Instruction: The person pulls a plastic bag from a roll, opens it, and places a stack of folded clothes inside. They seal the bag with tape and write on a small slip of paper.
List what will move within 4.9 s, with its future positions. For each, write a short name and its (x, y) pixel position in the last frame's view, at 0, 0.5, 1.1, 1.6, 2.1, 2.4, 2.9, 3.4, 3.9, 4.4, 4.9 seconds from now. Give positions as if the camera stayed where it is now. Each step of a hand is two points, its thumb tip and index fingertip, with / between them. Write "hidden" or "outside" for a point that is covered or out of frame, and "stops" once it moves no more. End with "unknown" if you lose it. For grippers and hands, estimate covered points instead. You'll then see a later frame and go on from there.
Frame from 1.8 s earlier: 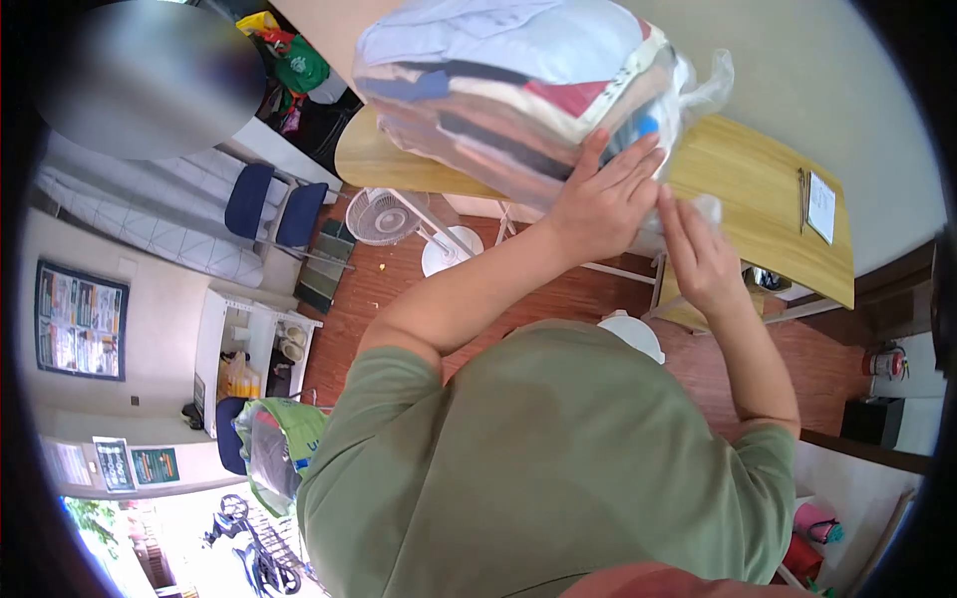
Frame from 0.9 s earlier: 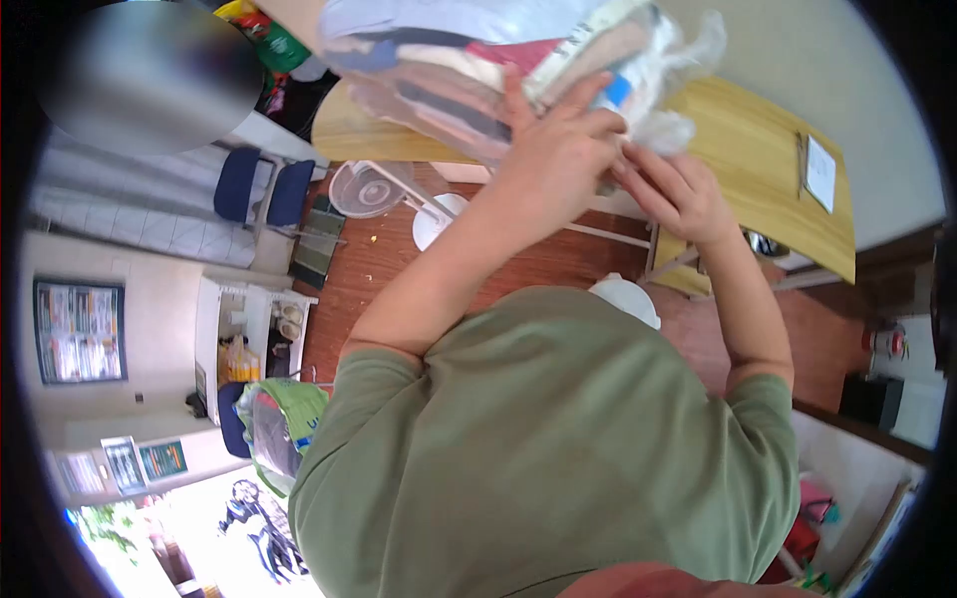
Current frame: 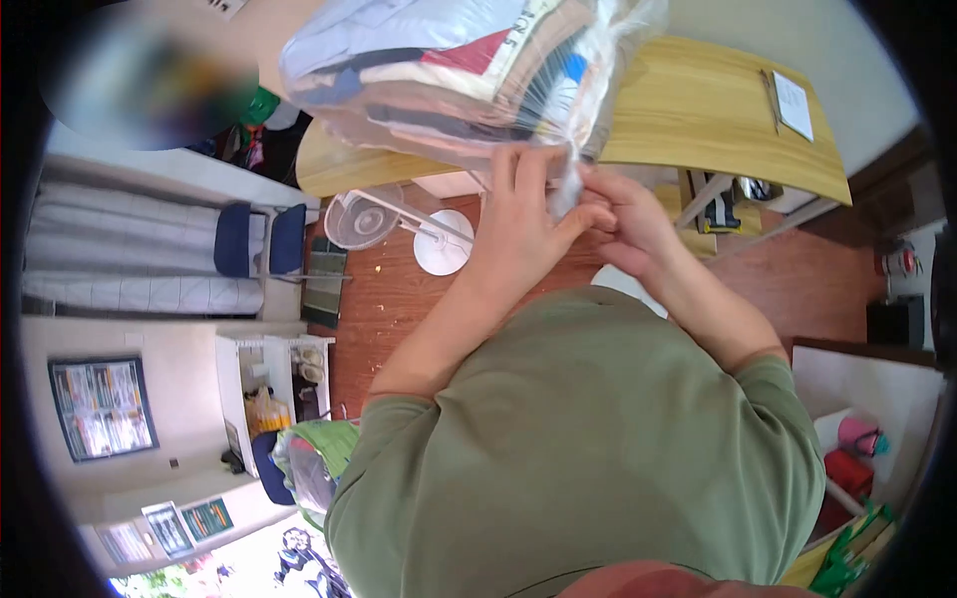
clear plastic bag of folded clothes: (456, 72) (429, 81) (430, 83) (434, 78) (420, 81) (420, 85) (439, 77) (574, 43) (577, 48) (487, 95) (444, 97)
left hand: (565, 183)/(563, 168) (548, 94)/(557, 63) (506, 154)/(512, 147) (531, 147)/(539, 138) (526, 126)/(531, 122) (538, 116)/(531, 110) (521, 110)/(532, 78) (520, 107)/outside (524, 103)/outside (515, 111)/outside (506, 104)/outside
right hand: (582, 170)/(573, 179) (585, 135)/(576, 121) (554, 148)/(558, 136) (561, 131)/(570, 126) (538, 138)/(546, 130) (540, 130)/(546, 127) (545, 134)/(553, 127) (737, 216)/(742, 217) (731, 233)/(731, 236) (651, 191)/(657, 184) (523, 139)/(545, 124)

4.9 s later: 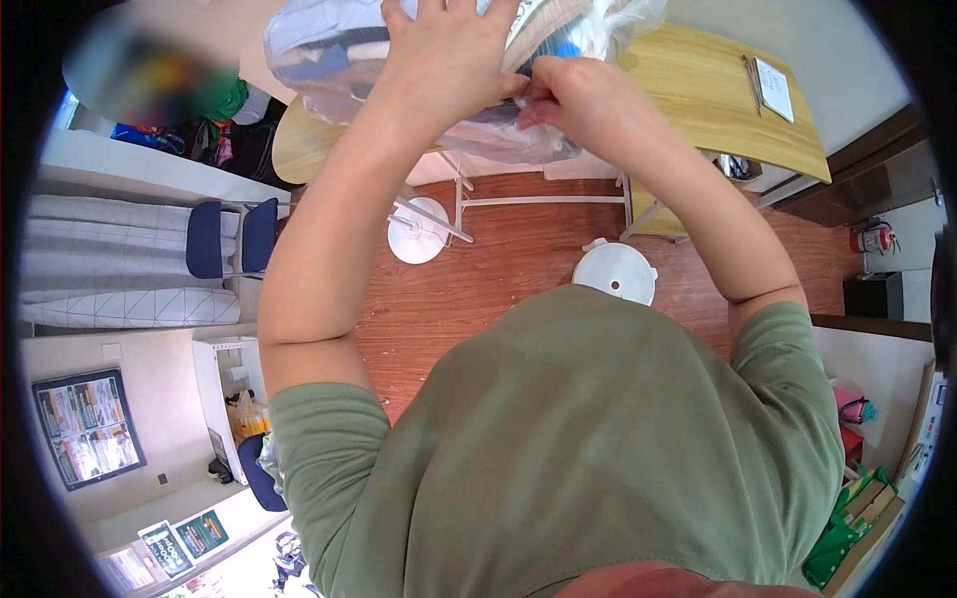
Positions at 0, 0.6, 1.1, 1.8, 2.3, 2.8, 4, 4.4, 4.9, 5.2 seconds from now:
clear plastic bag of folded clothes: (446, 67) (511, 22) (580, 16) (529, 36) (450, 60) (444, 50) (387, 110) (395, 68) (432, 43) (449, 24)
left hand: (511, 75)/outside (508, 75)/outside (532, 75)/outside (516, 77)/outside (495, 40)/outside (486, 89)/(510, 1) (393, 274)/(402, 229) (259, 129)/(260, 129) (256, 7)/outside (593, 71)/(595, 61)
right hand: (525, 111)/(547, 97) (626, 116)/(653, 129) (709, 186)/(709, 188) (710, 199)/(707, 199) (509, 101)/(516, 84) (546, 59)/(593, 46) (552, 228)/(526, 190) (593, 60)/(584, 49) (589, 99)/(601, 97) (590, 91)/(601, 86)

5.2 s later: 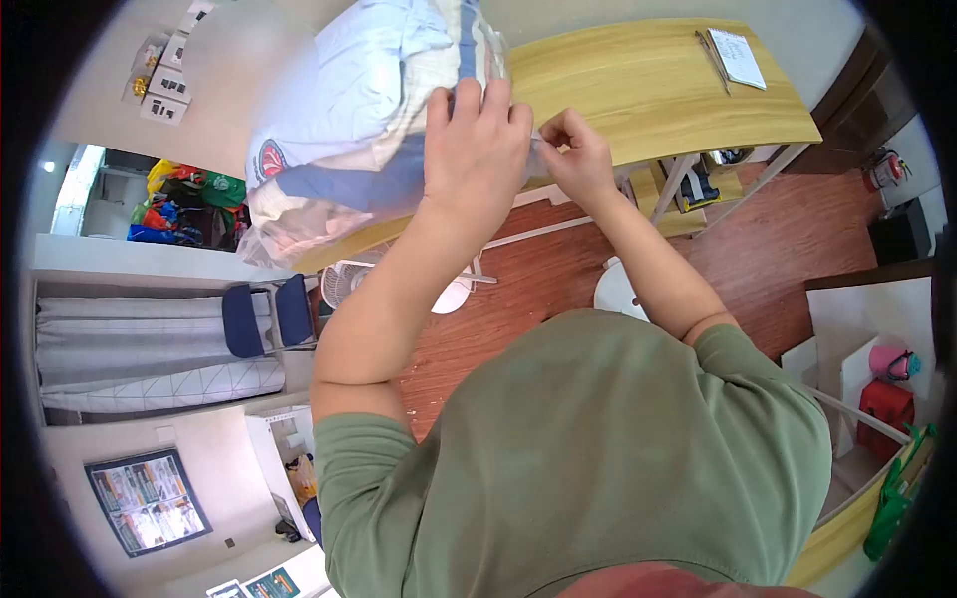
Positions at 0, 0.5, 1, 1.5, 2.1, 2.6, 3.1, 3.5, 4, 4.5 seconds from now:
clear plastic bag of folded clothes: (374, 127) (422, 109) (404, 105) (409, 107) (413, 106) (428, 106) (470, 86) (474, 84) (424, 107) (410, 124)
left hand: (517, 133)/(515, 122) (534, 121)/(534, 113) (535, 126)/(538, 117) (536, 119)/(539, 113) (511, 129)/(519, 116) (507, 144)/(510, 137) (511, 136)/(511, 136) (508, 134)/(509, 134) (499, 142)/(506, 135) (497, 153)/(502, 144)
right hand: (534, 141)/(544, 133) (524, 129)/(536, 112) (523, 112)/(532, 105) (524, 116)/(537, 108) (518, 138)/(527, 132) (542, 171)/(544, 160) (709, 183)/(712, 185) (710, 197)/(714, 202) (630, 139)/(625, 149) (487, 163)/(486, 198)

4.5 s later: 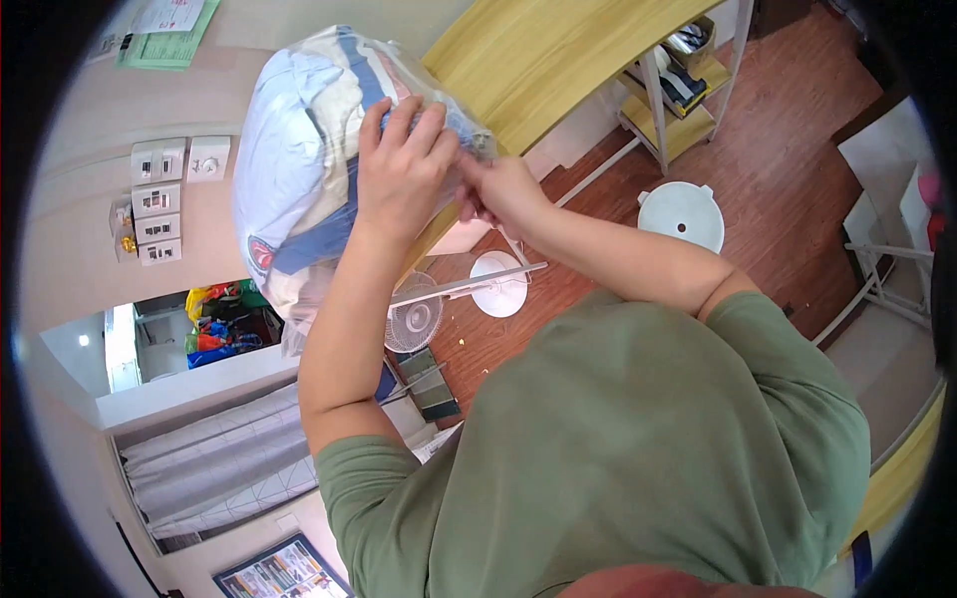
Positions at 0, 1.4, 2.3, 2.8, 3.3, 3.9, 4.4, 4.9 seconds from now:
clear plastic bag of folded clothes: (351, 164) (359, 99) (330, 185) (345, 184) (325, 205) (344, 259) (318, 308) (323, 317)
left hand: (442, 148)/(442, 138) (410, 130)/(403, 91) (399, 154)/(403, 131) (340, 336)/(335, 341) (291, 326)/(307, 292) (366, 355)/(383, 289) (434, 271)/(364, 327) (395, 277)/(358, 267)
right hand: (445, 161)/(462, 194) (709, 98)/(715, 96) (413, 150)/(432, 181) (450, 58)/(470, 61) (460, 115)/(458, 60) (389, 132)/(378, 112) (426, 312)/(404, 316) (473, 319)/(438, 332)

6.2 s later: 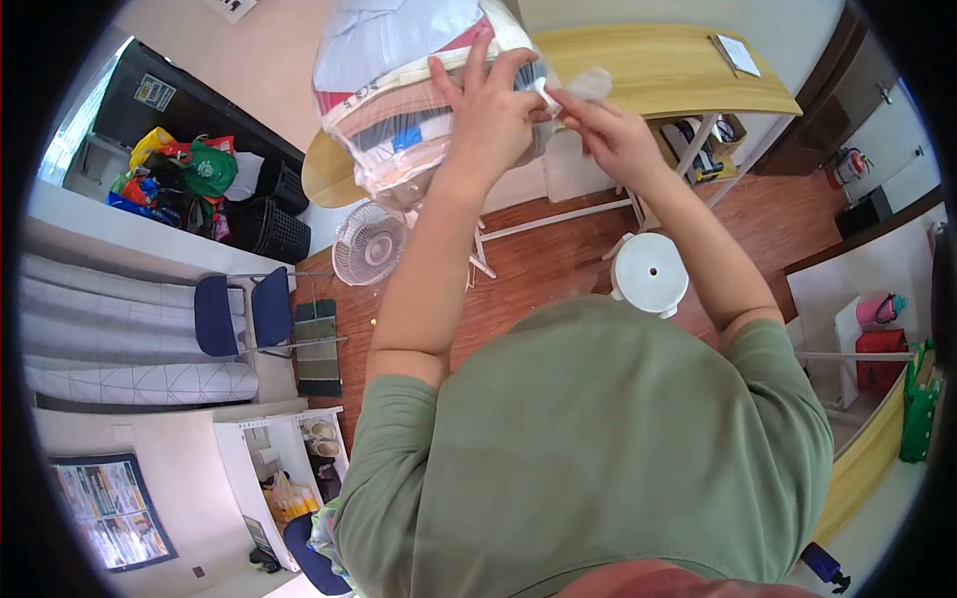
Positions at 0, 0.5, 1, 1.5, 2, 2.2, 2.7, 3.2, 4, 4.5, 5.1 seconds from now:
clear plastic bag of folded clothes: (426, 93) (429, 95) (431, 92) (425, 101) (424, 113) (436, 112) (460, 96) (454, 89) (456, 92) (452, 49) (419, 70)
left hand: (543, 113)/(542, 109) (540, 109)/(542, 107) (507, 142)/(505, 134) (521, 62)/(517, 50) (489, 159)/(482, 160) (475, 131)/(469, 128) (512, 122)/(492, 122) (500, 125)/(488, 130) (464, 139)/(452, 149) (447, 142)/(413, 175) (397, 170)/(372, 182)
right hand: (570, 120)/(563, 109) (567, 126)/(552, 111) (520, 135)/(507, 144) (549, 115)/(547, 105) (509, 157)/(515, 170) (522, 116)/(512, 110) (516, 99)/(502, 99) (484, 108)/(474, 104) (479, 124)/(471, 124) (682, 182)/(673, 178) (706, 158)/(706, 158)

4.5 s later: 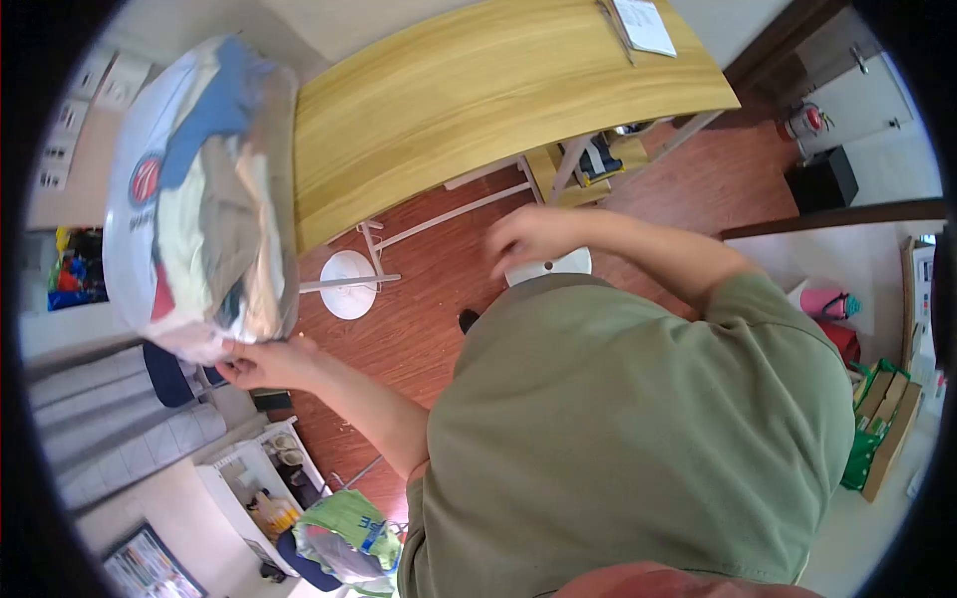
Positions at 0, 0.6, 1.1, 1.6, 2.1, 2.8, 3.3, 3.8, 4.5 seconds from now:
clear plastic bag of folded clothes: (206, 194) (205, 198) (226, 220) (192, 323) (199, 313) (200, 305) (208, 202) (206, 206) (205, 282)
left hand: (223, 340)/(221, 357) (210, 352)/(203, 353) (217, 346)/(210, 368) (223, 332)/(213, 354) (220, 335)/(212, 347) (225, 339)/(212, 355) (210, 346)/(204, 346) (228, 358)/(212, 371) (234, 350)/(225, 359)
right hand: (514, 260)/(506, 252) (602, 150)/(605, 148) (631, 181)/(631, 177) (212, 374)/(212, 372) (224, 345)/(217, 342) (195, 366)/(179, 387) (616, 165)/(619, 161) (616, 165)/(615, 167) (298, 337)/(290, 337)

